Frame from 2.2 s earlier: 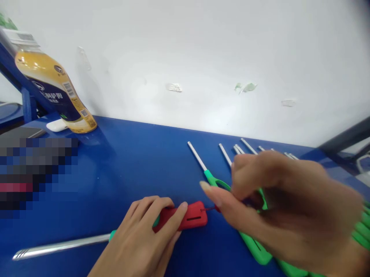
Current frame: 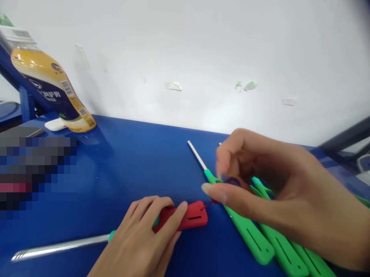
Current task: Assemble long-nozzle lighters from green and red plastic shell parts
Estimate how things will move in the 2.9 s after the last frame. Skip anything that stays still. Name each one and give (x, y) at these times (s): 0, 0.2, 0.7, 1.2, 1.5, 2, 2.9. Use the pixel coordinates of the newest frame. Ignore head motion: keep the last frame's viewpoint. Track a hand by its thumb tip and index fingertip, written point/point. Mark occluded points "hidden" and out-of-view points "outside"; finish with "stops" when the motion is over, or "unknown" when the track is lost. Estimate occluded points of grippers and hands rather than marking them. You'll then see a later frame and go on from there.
red long-nozzle lighter: (164, 219) (163, 219) (163, 218) (164, 218) (164, 217) (174, 244) (194, 213)
small purple-handled screwdriver: (228, 186) (221, 193) (229, 191) (228, 188) (227, 190) (228, 209) (277, 136)
left hand: (168, 224)/(186, 202) (168, 224)/(186, 205) (166, 225)/(186, 204) (167, 225)/(186, 204) (167, 222)/(187, 204) (186, 239)/(199, 229) (178, 238)/(198, 223)
right hand: (203, 197)/(220, 184) (203, 200)/(210, 203) (206, 195)/(217, 193) (196, 199)/(236, 201) (193, 209)/(226, 201) (194, 221)/(223, 237) (247, 136)/(250, 163)

